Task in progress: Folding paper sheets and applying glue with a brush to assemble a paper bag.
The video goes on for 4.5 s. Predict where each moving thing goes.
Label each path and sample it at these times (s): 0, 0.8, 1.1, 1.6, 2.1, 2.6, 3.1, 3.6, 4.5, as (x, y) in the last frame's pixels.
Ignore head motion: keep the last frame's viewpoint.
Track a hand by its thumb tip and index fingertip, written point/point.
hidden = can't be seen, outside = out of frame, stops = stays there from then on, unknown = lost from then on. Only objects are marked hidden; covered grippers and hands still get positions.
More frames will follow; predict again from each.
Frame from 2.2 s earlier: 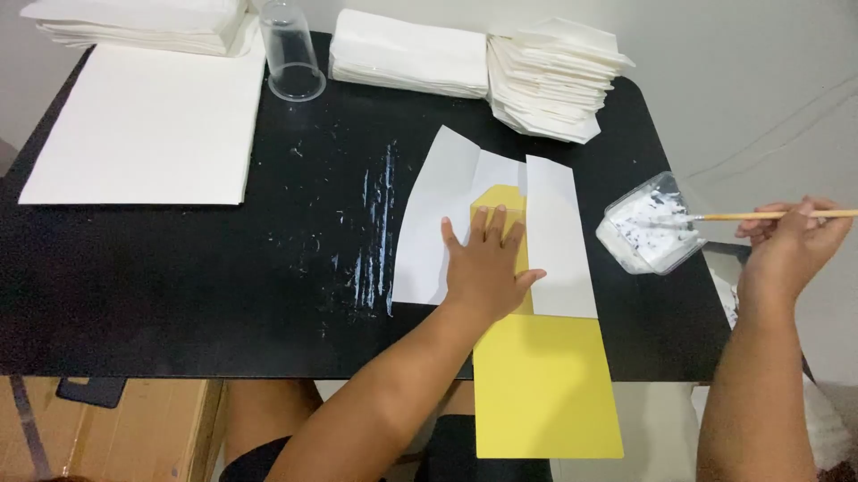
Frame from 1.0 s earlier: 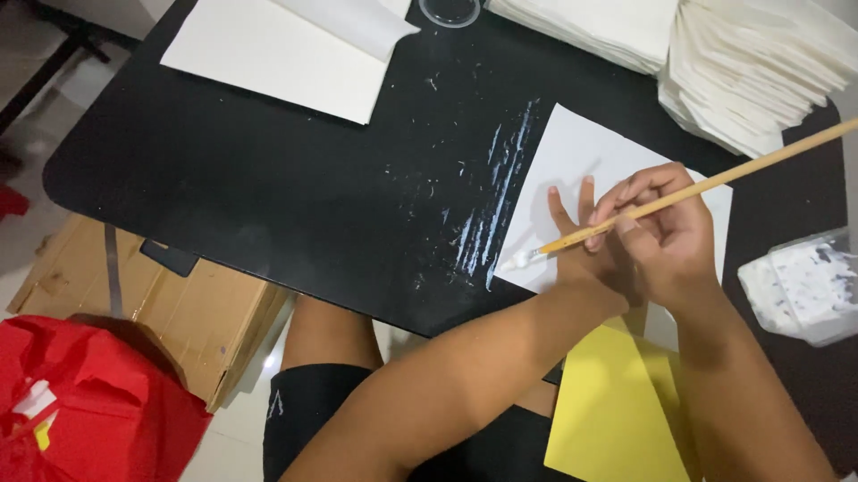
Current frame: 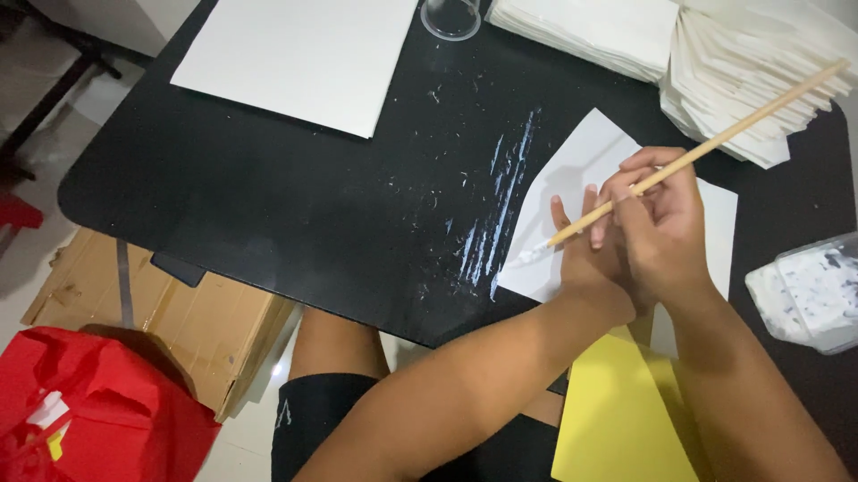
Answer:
long wooden glue brush: (686, 158) (700, 150) (659, 159) (685, 149) (689, 142) (671, 145) (710, 125) (644, 112) (674, 86)
left hand: (651, 279)/(644, 219) (660, 284)/(644, 202) (638, 270)/(627, 221) (644, 288)/(630, 223) (661, 276)/(639, 208) (644, 285)/(629, 227) (643, 291)/(628, 230) (632, 300)/(628, 230) (644, 294)/(630, 225)
right hand: (621, 192)/(624, 163) (628, 172)/(647, 154) (601, 198)/(609, 164) (617, 185)/(627, 154) (613, 168)/(629, 150) (611, 184)/(615, 151) (631, 150)/(644, 122) (606, 137)/(613, 116) (617, 122)/(625, 101)

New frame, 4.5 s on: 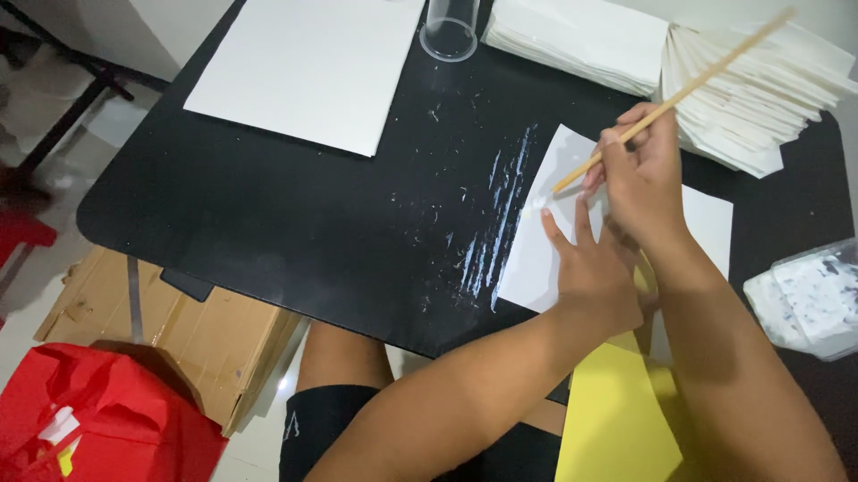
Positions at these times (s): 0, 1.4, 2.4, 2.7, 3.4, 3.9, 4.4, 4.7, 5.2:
long wooden glue brush: (664, 106) (704, 93) (694, 74) (677, 82) (643, 72) outside outside outside outside
white paper sheet for the bag: (618, 241) (617, 241) (616, 241) (619, 242) (620, 241) (631, 256) stops
yellow cardboard template: (629, 383) (629, 380) (629, 380) (631, 381) (633, 381) (649, 386) stops
left hand: (643, 304)/(628, 237) (665, 295)/(642, 222) (666, 294)/(642, 221) (669, 300)/(643, 224) (633, 304)/(642, 223) (683, 302)/(648, 224) stops
right hand: (610, 140)/(618, 120) (646, 100)/(657, 97) (642, 82)/(649, 80) (637, 93)/(647, 88) (625, 64)/(642, 75) outside outside outside outside

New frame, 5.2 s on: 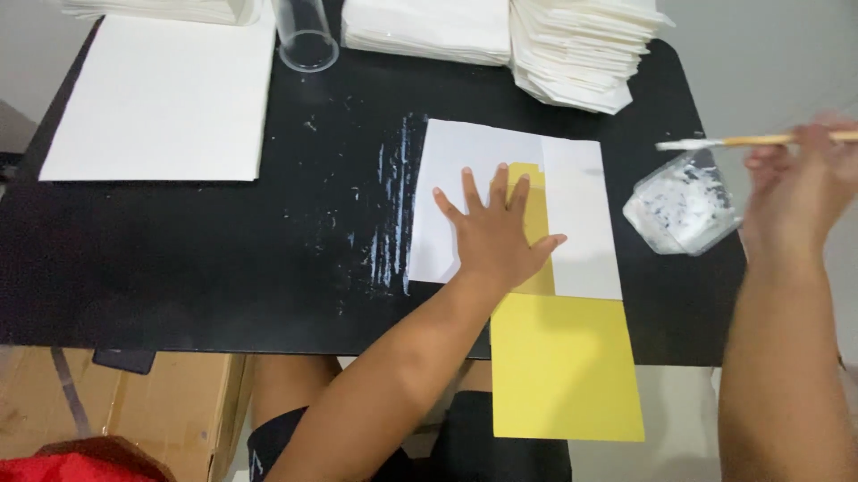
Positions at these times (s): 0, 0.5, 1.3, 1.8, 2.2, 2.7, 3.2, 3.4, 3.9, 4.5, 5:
long wooden glue brush: (784, 138) (533, 87) (514, 69) (532, 63) (522, 52) (521, 54) (528, 52) (566, 42) (754, 159) (718, 145) (718, 145)
white paper sheet for the bag: (515, 209) (507, 203) (501, 200) (501, 200) (501, 199) (501, 198) (500, 199) (493, 200) (511, 211) stops
yellow cardboard template: (559, 320) (547, 315) (537, 315) (538, 317) (537, 317) (536, 315) (536, 315) (539, 313) (555, 324) (559, 324) (573, 309)
left hand: (563, 236)/(522, 174) (557, 231)/(516, 174) (554, 230)/(516, 176) (556, 233)/(516, 175) (551, 234)/(519, 178) (539, 238)/(518, 176) (547, 235)/(519, 175) (555, 234)/(520, 176) (560, 235)/(519, 175) (554, 227)/(522, 178) (491, 129)/(478, 107)
right hand: (799, 133)/(824, 128) (486, 117)/(496, 100) (466, 106)/(472, 89) (483, 95)/(487, 82) (475, 81)/(479, 74) (475, 78)/(483, 72) (483, 75)/(491, 72) (530, 51)/(543, 43) (745, 134)/(785, 137) (557, 164)/(548, 156) (561, 174)/(551, 159)

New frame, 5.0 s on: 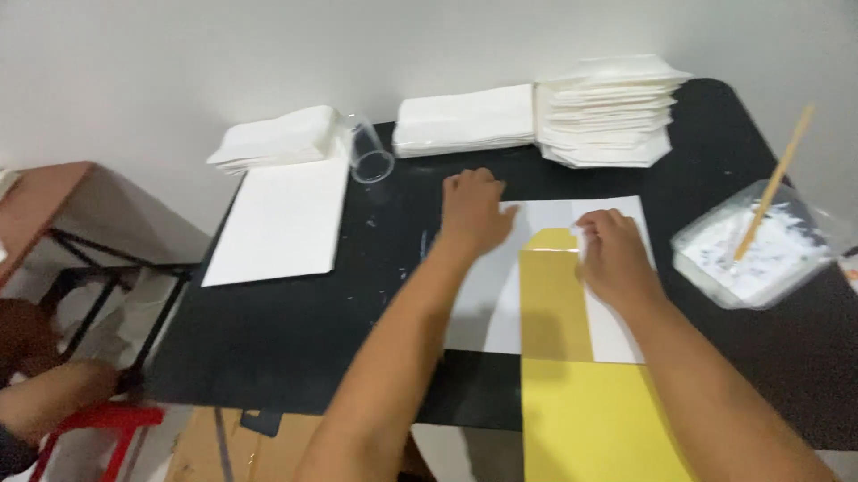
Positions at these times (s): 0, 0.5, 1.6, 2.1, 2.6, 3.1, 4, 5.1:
white paper sheet for the bag: (550, 278) (548, 275) (551, 274) (565, 274) (578, 276) (587, 277) stops
left hand: (513, 210)/(501, 192) (490, 216)/(495, 200) (485, 247)/(468, 211) (508, 312)/(456, 256) (522, 337)/(492, 270) (576, 382)/(576, 274) (560, 199)/(564, 198) (567, 206)/(571, 205)
right hand: (594, 240)/(581, 226) (595, 235)/(581, 223) (600, 235)/(588, 220) (601, 232)/(588, 216) (613, 229)/(600, 210) (610, 230)/(605, 206) (610, 234)/(607, 202) (618, 234)/(614, 203)

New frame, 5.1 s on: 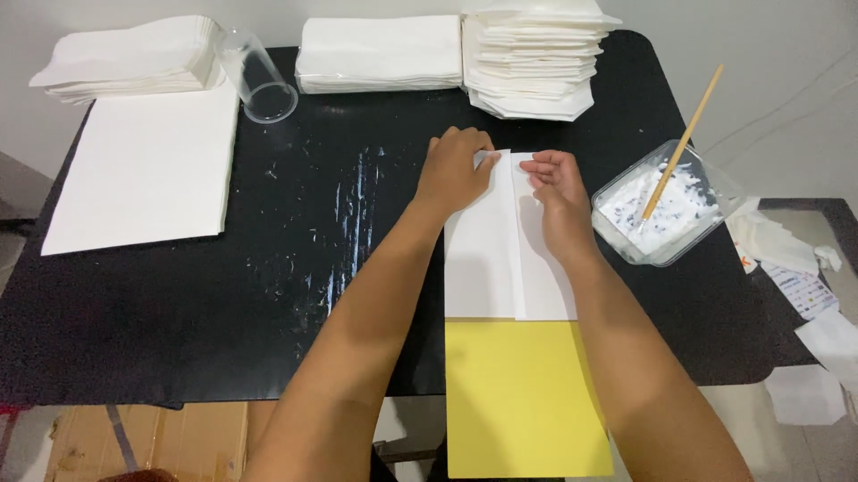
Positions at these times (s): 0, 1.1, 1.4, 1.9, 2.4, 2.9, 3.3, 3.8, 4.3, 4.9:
white paper sheet for the bag: (511, 234) (506, 231) (501, 232) (463, 237) (464, 236) (461, 240) (457, 239) (462, 243) stops
yellow cardboard template: (515, 348) (512, 348) (506, 349) (473, 355) stops
left hand: (490, 160)/(493, 158) outside/(552, 370) (488, 435)/(516, 396) outside/(487, 406) (474, 226)/(462, 185) (486, 238)/(477, 187) (491, 339)/(485, 283) (490, 217)/(474, 176) (488, 389)/(485, 332) (429, 212)/(415, 189)
right hand: (538, 192)/(536, 159) (538, 190)/(532, 160) (526, 185)/(526, 156) (459, 224)/(457, 188) (491, 192)/(485, 172) (480, 197)/(476, 164) (489, 193)/(479, 162) (496, 193)/(487, 158) (482, 201)/(486, 171) (497, 206)/(501, 194)

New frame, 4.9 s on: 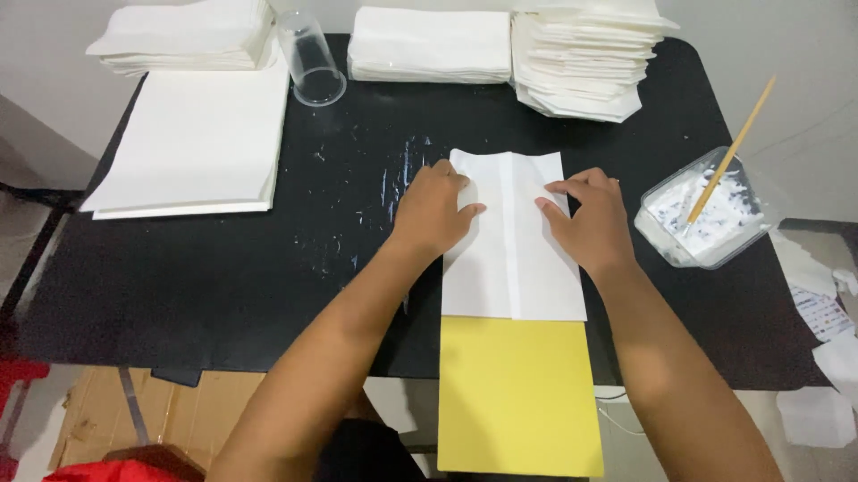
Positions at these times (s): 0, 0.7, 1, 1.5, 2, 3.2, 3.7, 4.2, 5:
white paper sheet for the bag: (509, 236) (509, 237) (509, 240) (509, 245) (509, 244) (512, 247) (516, 246) (512, 246) (411, 327)
left hand: (477, 205)/(463, 182) (474, 205)/(465, 182) (477, 204)/(479, 182) (474, 214)/(493, 202) (498, 252)/(518, 222) (532, 209)/(525, 167) (542, 249)/(536, 167) (510, 281)/(531, 257) (593, 237)/(682, 222)
right hand: (546, 203)/(549, 192) (541, 203)/(549, 190) (537, 203)/(544, 186) (538, 223)/(528, 206) (538, 232)/(516, 201) (496, 256)/(527, 188) (496, 257)/(544, 176) (506, 258)/(542, 179) (524, 260)/(513, 209)

